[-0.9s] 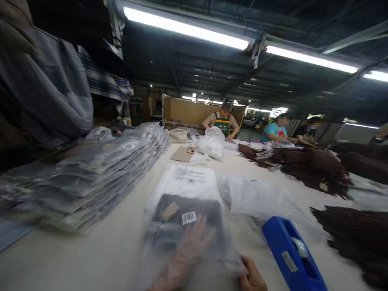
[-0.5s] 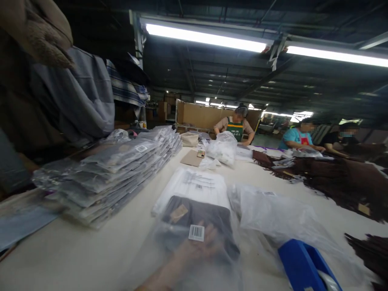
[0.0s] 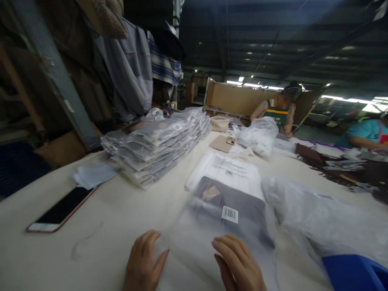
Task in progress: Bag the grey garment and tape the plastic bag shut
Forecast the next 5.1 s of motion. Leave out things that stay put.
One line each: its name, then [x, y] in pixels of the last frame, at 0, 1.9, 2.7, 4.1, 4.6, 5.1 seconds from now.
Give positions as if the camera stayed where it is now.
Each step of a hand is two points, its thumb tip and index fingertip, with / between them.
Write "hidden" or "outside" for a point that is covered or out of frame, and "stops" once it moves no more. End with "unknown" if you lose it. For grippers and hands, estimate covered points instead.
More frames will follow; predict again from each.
folded grey garment: [229, 212] [215, 234] [212, 256] [209, 254] stops
large clear plastic bag with barcode: [221, 228] [219, 213] [203, 281] [192, 261] stops
small printed plastic bag: hidden hidden hidden hidden [330, 245] [304, 286]
left hand: [161, 248]/[161, 236] [194, 167]/[190, 175] outside/[158, 290] unknown
right hand: [221, 259]/[211, 248] [313, 183]/[312, 192] unknown

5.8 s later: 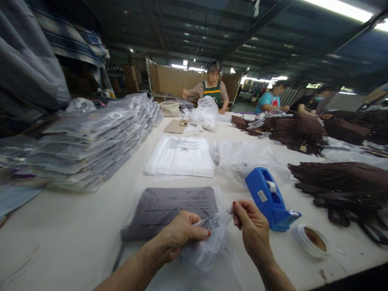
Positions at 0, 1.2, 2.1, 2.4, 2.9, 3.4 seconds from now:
large clear plastic bag with barcode: [170, 230] [170, 230] [170, 230] [170, 230] [170, 230] [179, 240]
small printed plastic bag: [209, 236] [197, 221] [206, 255] [206, 273] [223, 272] outside
left hand: [213, 236]/[205, 234] [197, 215]/[189, 227] [205, 266]/[207, 234] [189, 281]/[203, 232] outside/[189, 244] outside
right hand: [235, 203]/[234, 209] [242, 163]/[243, 166] [203, 261]/[200, 256] outside [223, 268]/[220, 253] [253, 290]/[254, 276]

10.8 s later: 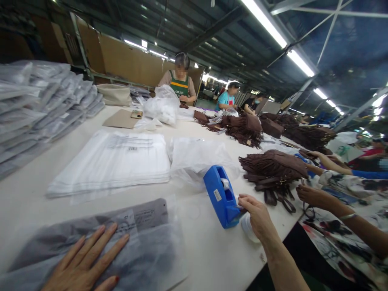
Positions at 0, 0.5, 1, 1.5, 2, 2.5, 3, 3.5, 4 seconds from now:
large clear plastic bag with barcode: [106, 249] [101, 261] [94, 275] [84, 279] [90, 277] [102, 260] [105, 260] [95, 273] [89, 279]
piece of clear tape: [238, 202] [239, 225] [170, 257] [146, 231] [146, 238] stops
piece of clear tape: hidden hidden hidden hidden hidden [240, 201] [255, 219] [240, 228] [183, 259]
right hand: [242, 201]/[241, 209] [242, 222]/[240, 227] [158, 264]/[163, 275] [141, 242]/[152, 227] [153, 255]/[144, 247] [244, 197]/[242, 204] [252, 217]/[251, 218] [241, 227]/[240, 230] [179, 262]/[185, 271]

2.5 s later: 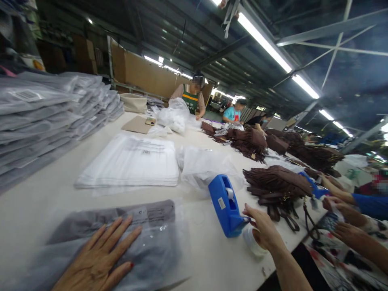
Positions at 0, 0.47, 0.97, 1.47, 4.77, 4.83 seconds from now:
large clear plastic bag with barcode: [118, 248] [120, 248] [114, 257] [107, 263] [115, 260] [111, 262]
piece of clear tape: [244, 210] [258, 228] [242, 237] [193, 252] hidden hidden
piece of clear tape: hidden hidden hidden hidden [111, 254] [91, 249]
left hand: [130, 263]/[140, 234] [128, 264]/[139, 234] [128, 260]/[141, 232] [131, 263]/[141, 230] [65, 258]/[79, 230] [63, 259]/[78, 230]
right hand: [247, 206]/[245, 214] [255, 226]/[253, 227] [244, 235]/[242, 239] [190, 253]/[194, 263] [102, 252]/[120, 259] [96, 250]/[113, 256]

